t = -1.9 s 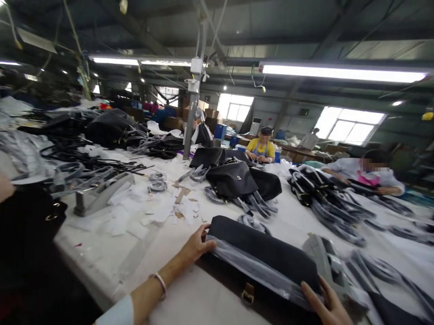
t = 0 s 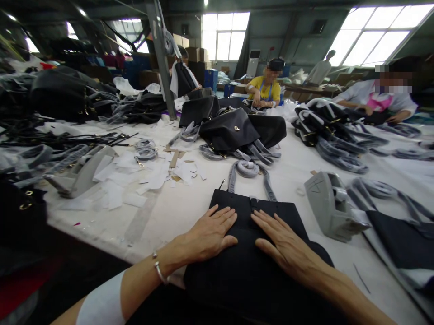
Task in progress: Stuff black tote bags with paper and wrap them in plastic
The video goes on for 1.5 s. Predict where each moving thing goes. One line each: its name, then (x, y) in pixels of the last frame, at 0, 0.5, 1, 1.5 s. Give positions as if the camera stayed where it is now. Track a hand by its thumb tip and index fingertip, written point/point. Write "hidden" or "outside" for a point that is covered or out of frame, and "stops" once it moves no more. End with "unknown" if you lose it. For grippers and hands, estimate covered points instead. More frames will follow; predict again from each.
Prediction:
black tote bag: (251, 255) (256, 257) (260, 258) (256, 257)
left hand: (237, 242)/(239, 218) (225, 221)/(231, 205) (246, 190)/(248, 186) (234, 196)/(233, 184)
right hand: (254, 241)/(248, 216) (232, 221)/(232, 203) (234, 220)/(233, 205) (321, 229)/(314, 226)

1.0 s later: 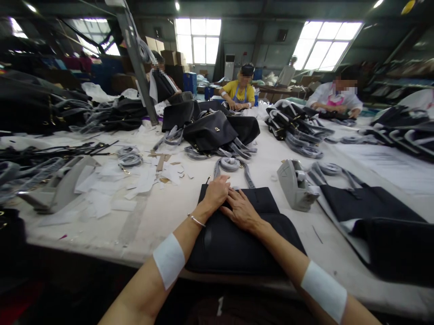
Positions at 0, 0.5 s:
left hand: (227, 182)/(229, 178) (218, 188)/(216, 178)
right hand: (220, 208)/(218, 196) (285, 203)/(282, 203)

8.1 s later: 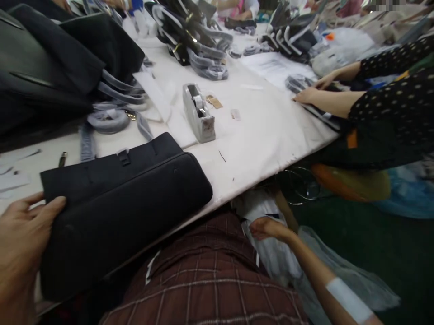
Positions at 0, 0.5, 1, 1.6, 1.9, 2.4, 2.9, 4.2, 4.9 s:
black tote bag: (136, 202) (131, 204) (140, 207) (141, 212) (141, 212) (141, 221) (138, 220) (135, 216) (130, 212)
white foam strip: hidden (257, 218) (246, 180) (218, 77) (174, 113) (173, 144) (175, 131) hidden hidden
right hand: (253, 223)/(252, 231) (265, 223)/(261, 220) unknown

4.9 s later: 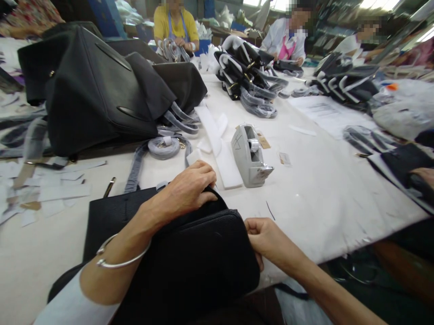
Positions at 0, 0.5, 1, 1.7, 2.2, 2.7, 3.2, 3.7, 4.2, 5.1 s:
black tote bag: (166, 255) (167, 260) (170, 261) (174, 265) (171, 258) (171, 258) (174, 262) (174, 262) (174, 262) (170, 257)
white foam strip: hidden hidden hidden (266, 281) (261, 262) hidden hidden hidden hidden hidden
white foam strip: (229, 168) (229, 168) (229, 168) (229, 168) (229, 168) (229, 168) (231, 172) (228, 148) (145, 180) (49, 211)
left hand: (216, 197)/(214, 191) (219, 198)/(218, 193) (219, 196)/(217, 190) (219, 194)/(218, 190) (218, 193)/(217, 189) (219, 195)/(218, 191) (233, 193)/(229, 176) (219, 150)/(221, 149) outside/(8, 171) outside/(22, 223)

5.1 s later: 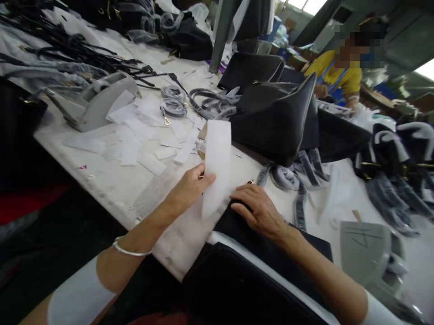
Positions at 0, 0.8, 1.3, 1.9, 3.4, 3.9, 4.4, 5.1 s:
black tote bag: (261, 275) (265, 272) (269, 275) (287, 279) (301, 281) (289, 275) (289, 265) (276, 274)
white foam strip: (217, 167) (254, 176) (251, 180) (247, 185) (254, 201) (255, 193) (253, 188) (234, 223)
left hand: (219, 174)/(219, 171) (241, 213)/(239, 208) unknown
right hand: (233, 203)/(230, 198) (253, 201)/(249, 205) (242, 207)/(231, 203) (235, 225)/(238, 225) (244, 237)/(257, 242) (245, 211)/(253, 223) (244, 224)/(255, 230) (234, 217)/(245, 221)

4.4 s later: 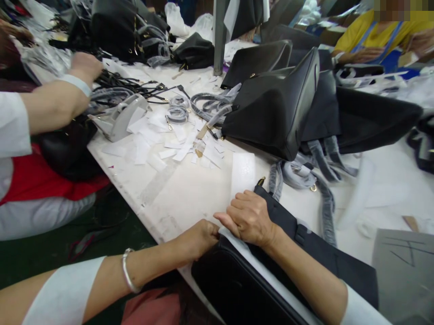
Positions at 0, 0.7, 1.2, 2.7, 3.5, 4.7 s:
black tote bag: (281, 266) (267, 272) (269, 264) (271, 277) (267, 271) (267, 279)
white foam strip: (241, 182) (218, 215) (220, 219) (214, 229) (199, 250) (225, 273)
left hand: (229, 243)/(223, 252) (179, 268)/(179, 269) (234, 201)/(232, 202) (174, 276)/(169, 281) (239, 211)/(239, 214) (231, 268)/(237, 264)
right hand: (217, 214)/(235, 222) (215, 209)/(230, 214) (228, 191)/(236, 204) (229, 190)/(233, 195) (231, 191)/(237, 198) (233, 226)/(235, 234)

